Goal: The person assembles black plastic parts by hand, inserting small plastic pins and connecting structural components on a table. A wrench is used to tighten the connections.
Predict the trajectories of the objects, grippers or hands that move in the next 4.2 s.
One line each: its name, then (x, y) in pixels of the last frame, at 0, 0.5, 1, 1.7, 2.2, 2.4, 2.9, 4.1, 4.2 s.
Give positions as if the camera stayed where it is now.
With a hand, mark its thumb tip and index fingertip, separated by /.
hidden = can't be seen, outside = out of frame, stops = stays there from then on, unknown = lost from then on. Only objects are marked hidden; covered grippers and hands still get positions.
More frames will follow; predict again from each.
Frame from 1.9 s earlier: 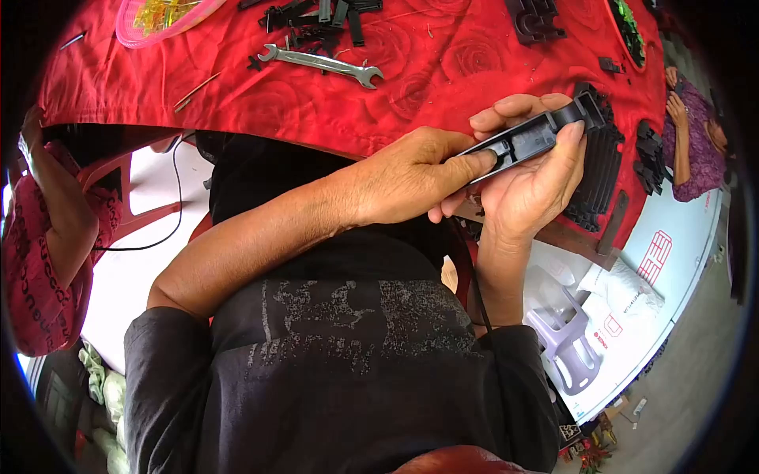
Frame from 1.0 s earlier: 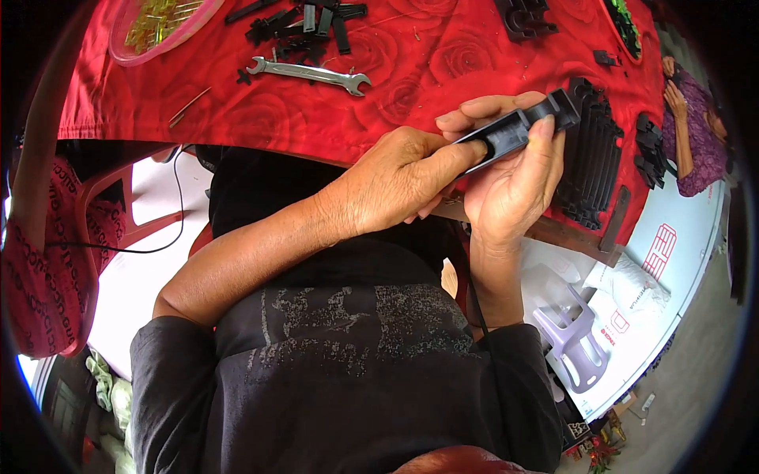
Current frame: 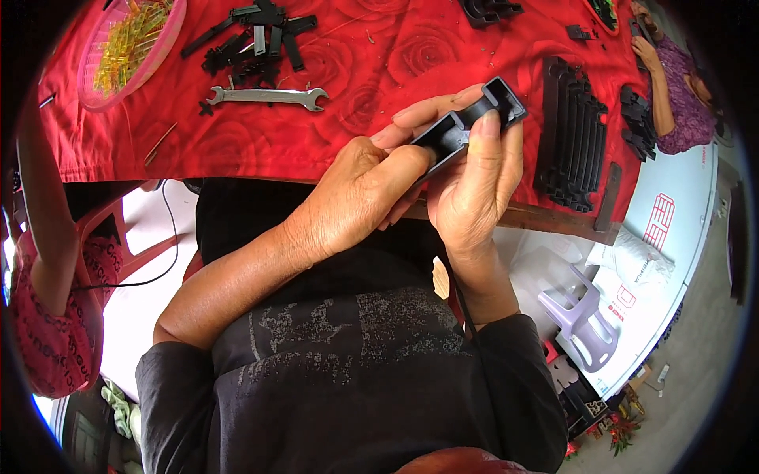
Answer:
long black plastic housing: (441, 140) (443, 143) (448, 157) (451, 148) (439, 165) (441, 166) (447, 163) (537, 122) (538, 122)
left hand: (409, 161)/(434, 111) (431, 150)/(465, 119) (435, 177)/(440, 175) (441, 166)/(443, 158) (421, 173)/(423, 116) (407, 186)/(458, 143) (408, 195)/(449, 145) (417, 161)/(420, 140) (415, 164)/(416, 146)
right hand: (489, 117)/(453, 94) (486, 118)/(456, 92) (522, 116)/(464, 87) (524, 103)/(470, 84) (529, 98)/(483, 82) (525, 94)/(480, 82) (512, 91)/(465, 78) (530, 120)/(550, 80) (533, 121)/(549, 79)

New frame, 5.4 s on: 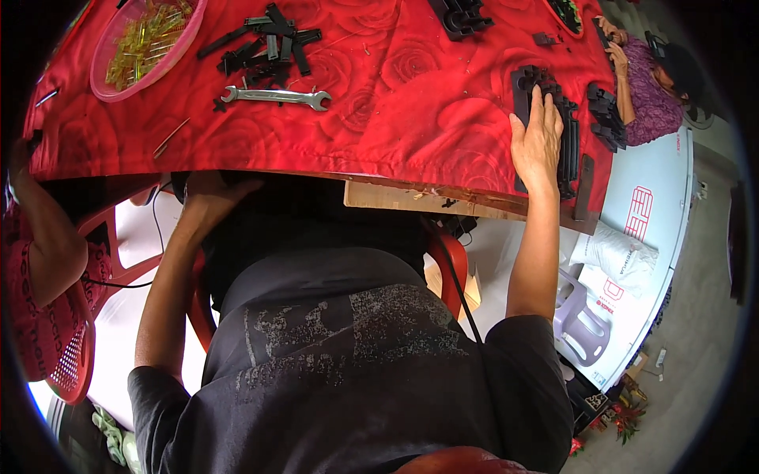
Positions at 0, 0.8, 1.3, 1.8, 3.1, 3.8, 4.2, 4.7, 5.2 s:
long black plastic housing: (445, 17) (445, 17) (445, 17) (445, 17) (445, 17) (445, 17) outside outside outside
pair of long black plastic housings: (468, 13) (468, 13) (468, 13) (468, 13) (468, 13) (468, 13) outside stops
right hand: (513, 115)/(538, 89) (581, 162)/(581, 172) (581, 166)/(580, 175) (514, 137)/(526, 120) (507, 124)/(533, 113) (447, 41)/(491, 26) (428, 8)/outside (436, 6)/outside (433, 13)/outside

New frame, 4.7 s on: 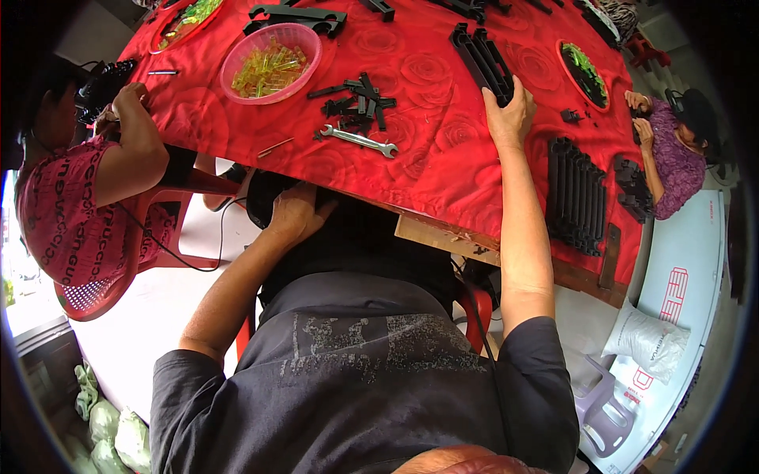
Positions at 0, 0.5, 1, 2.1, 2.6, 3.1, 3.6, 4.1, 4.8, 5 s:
long black plastic housing: (472, 68) (476, 69) (478, 86) (491, 106) (510, 105) (471, 92) stops
pair of long black plastic housings: (490, 63) (490, 65) (495, 82) (493, 101) (493, 101) (491, 95) (492, 95) (495, 91) (502, 91) (511, 93)
left hand: (330, 205)/(317, 180) (331, 204)/(316, 180) (332, 204)/(317, 180) (418, 221)/(418, 197) (482, 160)/(481, 112) (450, 141)/(447, 108) (450, 143)/(449, 109) (451, 147)/(452, 111) unknown
right hand: (484, 89)/(513, 77) (482, 96)/(507, 80) (483, 118)/(513, 97) (499, 110)/(502, 92) (492, 108)/(500, 89) (498, 111)/(504, 93) (504, 106)/(512, 94) (493, 117)/(505, 95) (504, 118)/(519, 101) (509, 122)/(525, 108)

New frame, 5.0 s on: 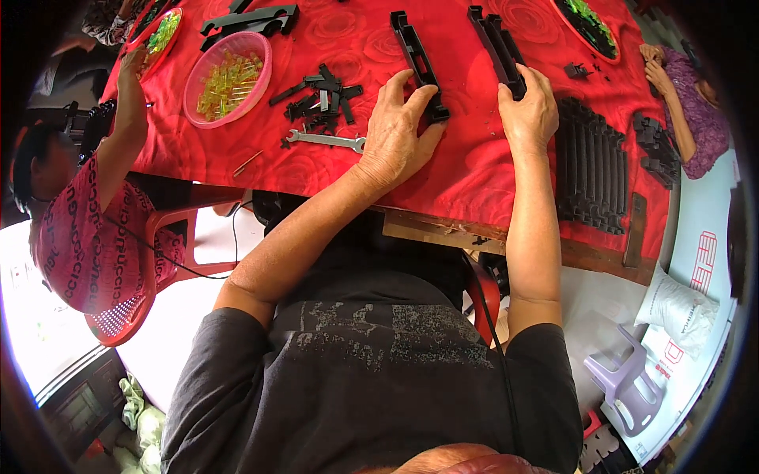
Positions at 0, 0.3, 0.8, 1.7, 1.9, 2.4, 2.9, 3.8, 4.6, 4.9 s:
long black plastic housing: (420, 65) (422, 68) (446, 80) (432, 79) (435, 79) (436, 75) (439, 77) (434, 77) (436, 72) (440, 69)
left hand: (437, 127)/(434, 86) (439, 129)/(436, 88) (459, 146)/(457, 98) (321, 89)/(319, 76) (317, 81)/(317, 71) (251, 73)/(244, 67) (297, 43)/(288, 37) (429, 62)/(422, 59) (444, 81)/(426, 56) (455, 83)/(428, 50)
right hand: (505, 86)/(520, 67) (503, 69)/(522, 58) (451, 83)/(458, 62) (425, 103)/(442, 62) (429, 104)/(442, 60) (436, 104)/(443, 59) (439, 102)/(445, 58) (439, 99)/(447, 62) (444, 96)/(451, 61) (447, 93)/(453, 62)

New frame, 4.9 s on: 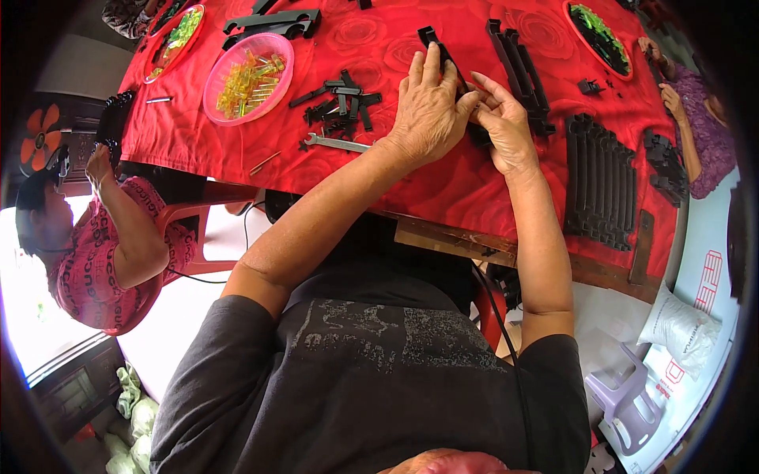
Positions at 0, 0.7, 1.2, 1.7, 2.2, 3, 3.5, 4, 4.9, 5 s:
long black plastic housing: (458, 82) (470, 74) (465, 72) (466, 89) (472, 85) (468, 99) stops
left hand: (472, 97)/(447, 62) (465, 83)/(443, 51) (465, 80)/(456, 67) (456, 98)/(462, 74) (451, 107)/(472, 88) (462, 133)/(473, 99) (459, 131)/(473, 104) (461, 126)/(472, 101) (457, 130)/(467, 105) (457, 129)/(466, 106)
right hand: (464, 106)/(471, 75) (471, 99)/(480, 73) (471, 103)/(478, 69) (485, 87)/(478, 77) (495, 85)/(484, 80) (491, 89)/(484, 89) (493, 88)/(485, 88) (504, 82)/(488, 88) stops

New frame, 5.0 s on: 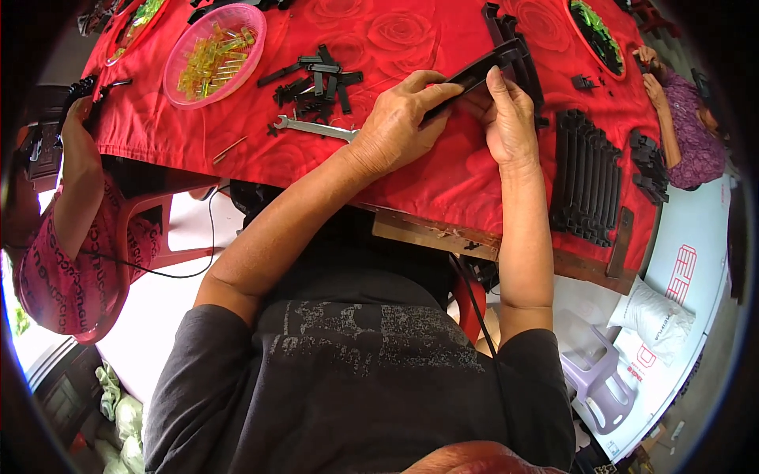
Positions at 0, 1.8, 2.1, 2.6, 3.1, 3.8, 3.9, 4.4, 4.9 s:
long black plastic housing: (457, 88) (456, 96) (472, 95) (478, 100) (477, 94) (473, 93) (475, 94) stops
left hand: (445, 115)/(457, 90) (453, 109)/(448, 80) (468, 98)/(462, 89) (478, 98)/(467, 97) (477, 96)/(463, 98) (477, 87)/(462, 100) (478, 89)/(463, 99) (479, 93)/(465, 98) (480, 101)/(467, 99)
right hand: (496, 70)/(476, 72) (502, 74)/(486, 74) (513, 73)/(497, 74) (511, 70)/(501, 94) (507, 68)/(494, 86) (493, 68)/(484, 83) (493, 68)/(484, 83) (500, 63)/(487, 78) (503, 65)/(492, 86)

